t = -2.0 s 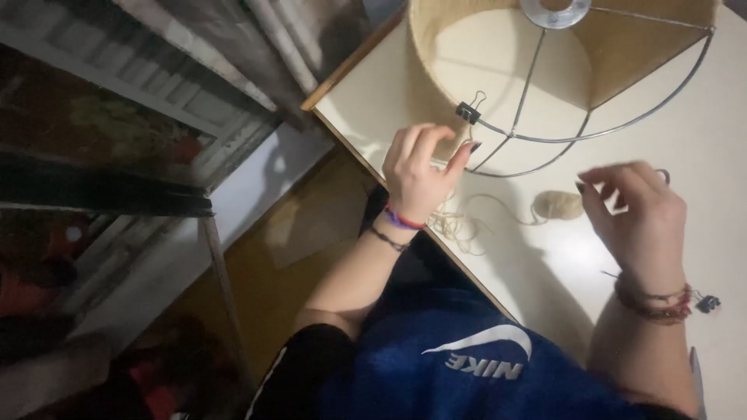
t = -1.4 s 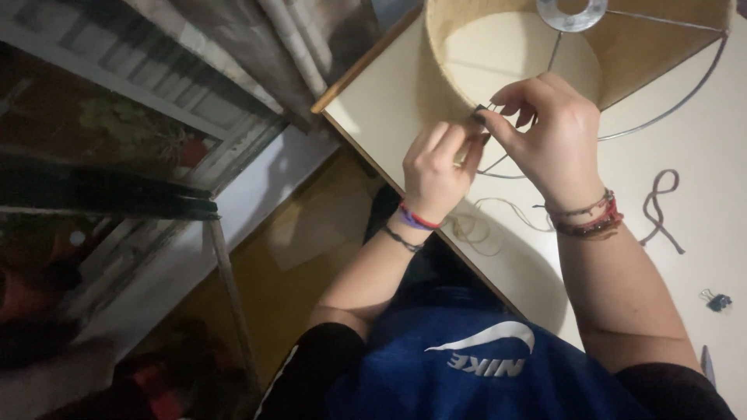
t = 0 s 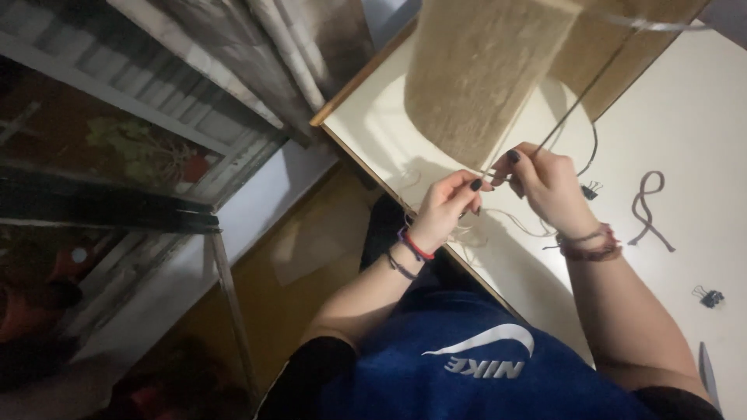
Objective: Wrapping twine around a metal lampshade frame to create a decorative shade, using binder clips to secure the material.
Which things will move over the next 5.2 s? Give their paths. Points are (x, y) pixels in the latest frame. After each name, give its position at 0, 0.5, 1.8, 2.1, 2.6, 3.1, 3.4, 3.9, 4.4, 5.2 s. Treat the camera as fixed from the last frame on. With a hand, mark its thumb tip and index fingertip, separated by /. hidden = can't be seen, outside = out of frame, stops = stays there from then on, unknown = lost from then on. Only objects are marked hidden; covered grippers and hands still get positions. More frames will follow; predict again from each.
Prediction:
twine-wrapped metal lampshade frame: (537, 64) (538, 74) (546, 58) (548, 45) (549, 49) (547, 49) (547, 49) (547, 47) (540, 33) (536, 37)
left hand: (479, 180)/(489, 185) (476, 181)/(478, 195) (590, 37)/(550, 70) outside/(585, 15) outside (503, 210)/(511, 220) (490, 188)/(496, 182) (498, 180)/(506, 180) (503, 168)/(503, 170) (502, 165)/(504, 169)
right hand: (515, 155)/(498, 170) (530, 183)/(504, 184) (614, 33)/(590, 4) (607, 46)/(601, 14) (603, 40)/(588, 23) (632, 27)/(616, 21) (625, 28)/(607, 22) (645, 21)/(687, 4) (642, 159)/(629, 172) (550, 198)/(548, 198)

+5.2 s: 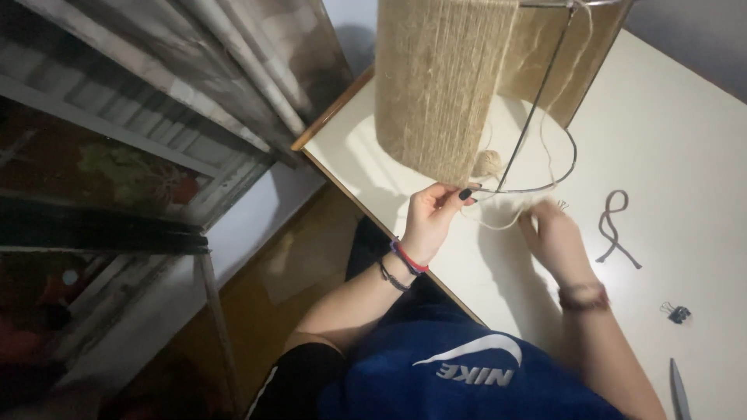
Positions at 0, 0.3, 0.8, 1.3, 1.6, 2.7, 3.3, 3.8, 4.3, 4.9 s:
left hand: (469, 190)/(472, 194) (473, 197)/(478, 192) (471, 196)/(474, 195) (465, 193)/(469, 196) (461, 197)/(466, 194) (462, 196)/(463, 202) (504, 223)/(516, 217) (468, 196)/(470, 199) (464, 212)/(452, 189) (511, 22)/(502, 34)
right hand: (523, 219)/(522, 219) (568, 230)/(565, 244) (708, 276)/(669, 274) (569, 182)/(589, 174) (702, 87)/(688, 81) (494, 178)/(490, 192) (500, 168)/(499, 192) (503, 176)/(501, 194) (495, 189)/(469, 179) (516, 112)/(498, 100)

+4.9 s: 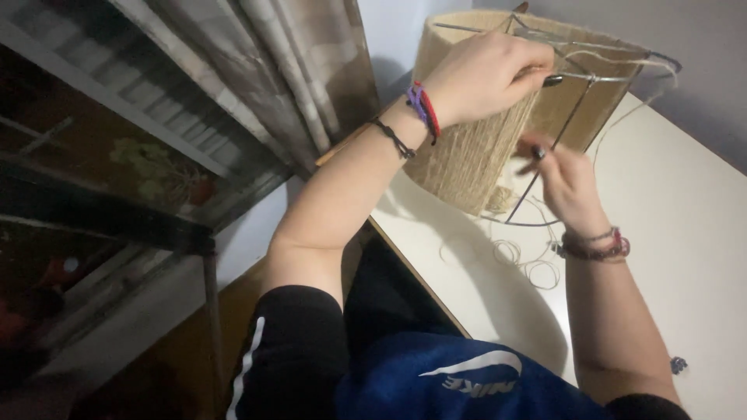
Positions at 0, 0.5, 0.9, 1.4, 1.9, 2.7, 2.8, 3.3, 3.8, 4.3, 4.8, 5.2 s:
left hand: (542, 72)/(532, 81) (533, 96)/(534, 122) (559, 64)/(542, 89) (561, 47)/(562, 45) (477, 237)/(488, 248) (483, 221)/(493, 220) (482, 220)/(490, 221) (480, 219)/(487, 220) (477, 222)/(485, 220) (475, 221)/(482, 225) stops
right hand: (536, 150)/(519, 139) (560, 108)/(541, 78) (574, 105)/(558, 87) (572, 108)/(551, 122) (591, 101)/(569, 121) (624, 174)/(620, 194) (632, 242)/(630, 242) (630, 153)/(640, 165) (597, 107)/(667, 104) (663, 218)/(634, 232) (633, 163)/(653, 133) (714, 178)/(680, 187)

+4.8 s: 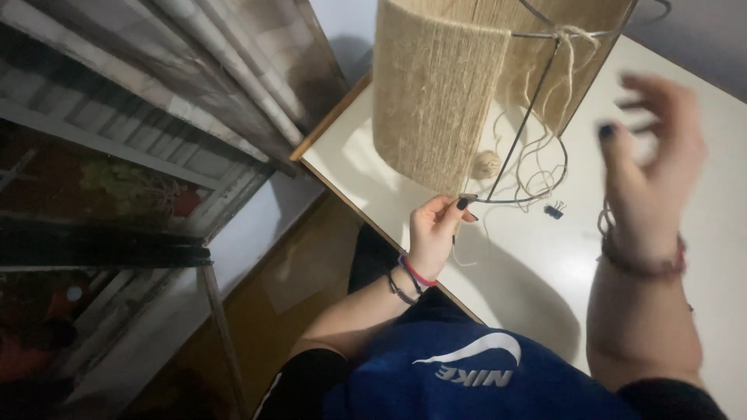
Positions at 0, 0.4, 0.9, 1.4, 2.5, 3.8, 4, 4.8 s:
left hand: (462, 201)/(471, 205) (459, 201)/(468, 202) (476, 200)/(481, 210) (467, 203)/(468, 211) (511, 35)/(479, 62) (490, 243)/(500, 258) (471, 245)/(478, 243) (473, 208)/(476, 210)
right hand: (608, 119)/(627, 82) (702, 119)/(667, 133) (508, 191)/(515, 166) (498, 191)/(485, 180) (538, 84)/(517, 76) (582, 45)/(561, 71) (585, 45)/(552, 78) (613, 88)/(612, 107)

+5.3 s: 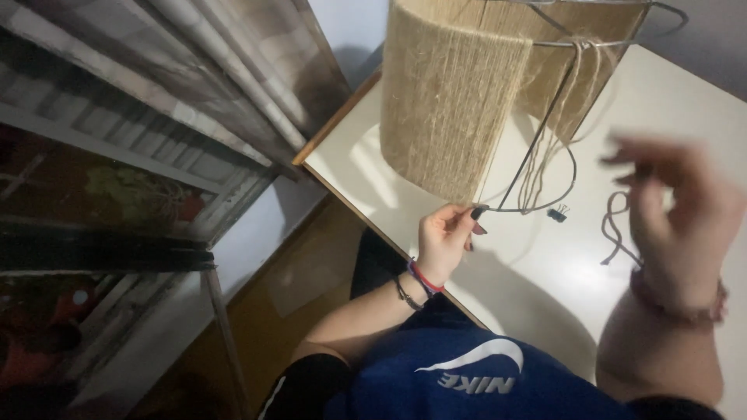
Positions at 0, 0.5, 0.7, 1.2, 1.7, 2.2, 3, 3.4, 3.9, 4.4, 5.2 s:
twine-wrapped metal lampshade frame: (502, 96) (499, 94) (497, 96) (497, 102) (498, 94) (498, 99) (494, 101) (491, 106) (497, 112) (504, 105) (505, 104)
left hand: (474, 213)/(478, 212) (475, 213)/(482, 213) (478, 215)/(482, 219) (486, 218)/(488, 232) (477, 211)/(477, 220) (479, 214)/(485, 219) (480, 211)/(483, 219) (483, 216)/(483, 221) (476, 220)/(477, 222) (506, 103)/(504, 54) (528, 122)/(527, 138)
right hand: (654, 172)/(625, 144) (543, 164)/(542, 165) (588, 142)/(602, 111) (578, 72)/(581, 72) (542, 191)/(548, 196) (587, 94)/(570, 101) (512, 215)/(511, 204) (500, 195)/(494, 192) (506, 208)/(484, 208) (516, 180)/(501, 169) (546, 149)/(529, 132)

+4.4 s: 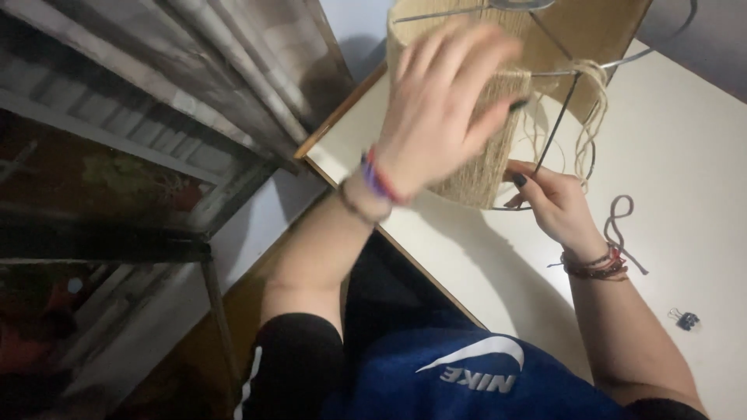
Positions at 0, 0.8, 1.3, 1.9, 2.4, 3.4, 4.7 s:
black binder clip: hidden hidden hidden hidden (559, 219) (462, 167) (462, 167)
small ball of jute twine: hidden hidden (483, 100) (483, 100) (483, 100) (483, 100) (538, 273)
left hand: (515, 97)/(516, 47) (537, 118)/(535, 134) (513, 147)/(527, 148) (490, 205)/(493, 202) (489, 202)/(491, 202) (482, 204)/(488, 202) (534, 282)/(547, 251)
right hand: (520, 177)/(505, 166) (553, 146)/(536, 129) (514, 174)/(520, 189) (531, 211)/(529, 195) (569, 218)/(566, 217) (563, 191)/(560, 193) (571, 210)/(509, 220)

